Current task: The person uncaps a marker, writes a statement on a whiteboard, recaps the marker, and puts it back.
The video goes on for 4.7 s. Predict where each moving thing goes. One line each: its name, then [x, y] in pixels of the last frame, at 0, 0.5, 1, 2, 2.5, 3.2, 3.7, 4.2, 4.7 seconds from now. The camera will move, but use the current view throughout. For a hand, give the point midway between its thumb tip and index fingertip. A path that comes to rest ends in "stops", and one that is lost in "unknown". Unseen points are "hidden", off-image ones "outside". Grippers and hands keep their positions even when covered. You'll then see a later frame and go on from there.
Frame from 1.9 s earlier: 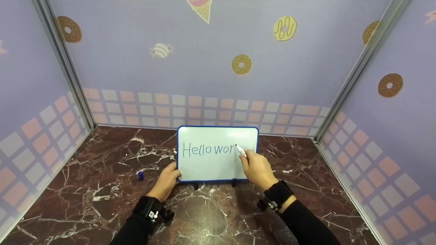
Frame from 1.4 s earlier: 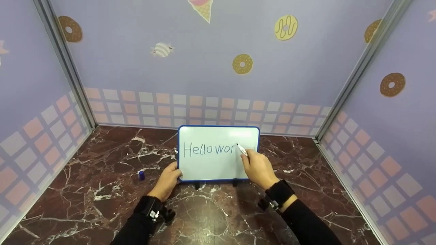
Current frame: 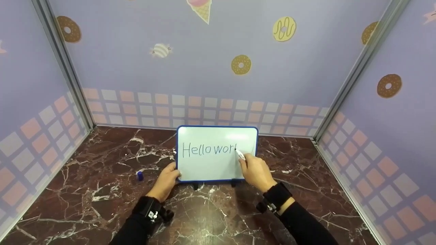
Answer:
right hand: [239, 158] [239, 161] [240, 161] [243, 155] [245, 152] [245, 152] [245, 157] [244, 160] [241, 160]

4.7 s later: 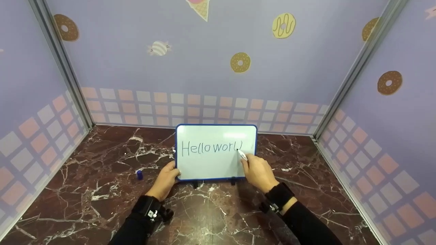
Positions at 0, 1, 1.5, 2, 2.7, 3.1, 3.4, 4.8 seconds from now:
white whiteboard marker: [244, 157] [248, 154] [249, 157] [249, 157] [251, 156] [254, 150] stops
right hand: [241, 158] [244, 154] [245, 157] [246, 156] [247, 156] [250, 149] stops

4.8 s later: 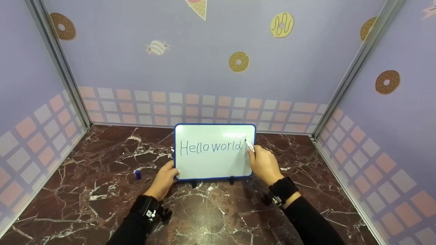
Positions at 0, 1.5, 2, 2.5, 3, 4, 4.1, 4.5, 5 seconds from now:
white whiteboard marker: [252, 148] [251, 153] [251, 156] stops
left hand: [180, 165] [180, 166] [180, 165] [180, 166] [180, 166] [180, 166] [180, 166] [178, 165] [154, 152]
right hand: [248, 147] [247, 152] [248, 155] stops

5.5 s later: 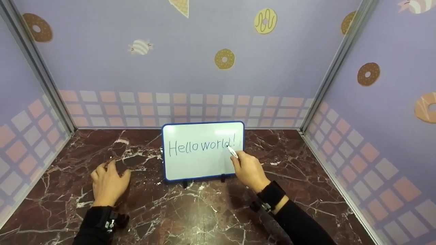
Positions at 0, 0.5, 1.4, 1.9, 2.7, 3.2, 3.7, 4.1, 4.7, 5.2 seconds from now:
white whiteboard marker: [235, 154] [236, 155] [230, 156] [221, 159] [209, 165] [209, 165] [209, 165] [208, 167] [207, 170] [207, 171]
blue marker cap: hidden hidden [141, 156] [172, 158] [185, 161] [186, 161] [186, 161] [189, 162] [193, 165] [193, 165]
left hand: [119, 163] [126, 171] [137, 151] [168, 154] [181, 157] [181, 156] [182, 156] [184, 157] [190, 161] [191, 158]
right hand: [231, 154] [231, 154] [226, 155] [216, 158] [203, 165] [202, 165] [203, 166] [203, 168] [200, 170] [199, 169]

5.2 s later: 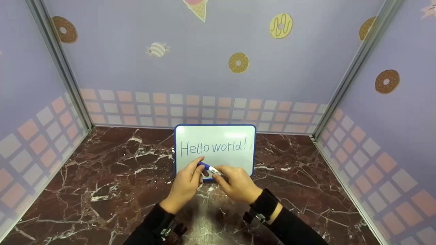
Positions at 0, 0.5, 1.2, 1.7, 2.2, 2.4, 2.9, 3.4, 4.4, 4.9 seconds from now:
white whiteboard marker: [217, 172] [214, 175] [214, 174] [214, 176] [214, 180] [214, 180] [212, 180] [212, 178] [212, 180] [244, 155]
blue marker cap: [204, 165] [202, 168] [201, 167] [201, 171] [201, 175] [202, 176] [201, 175] [202, 174] [202, 176] [234, 146]
left hand: [202, 159] [201, 161] [199, 161] [198, 168] [196, 172] [198, 173] [197, 173] [197, 170] [196, 172] [155, 152]
right hand: [210, 171] [208, 173] [206, 173] [206, 177] [206, 180] [207, 181] [204, 180] [205, 177] [205, 179] [240, 153]

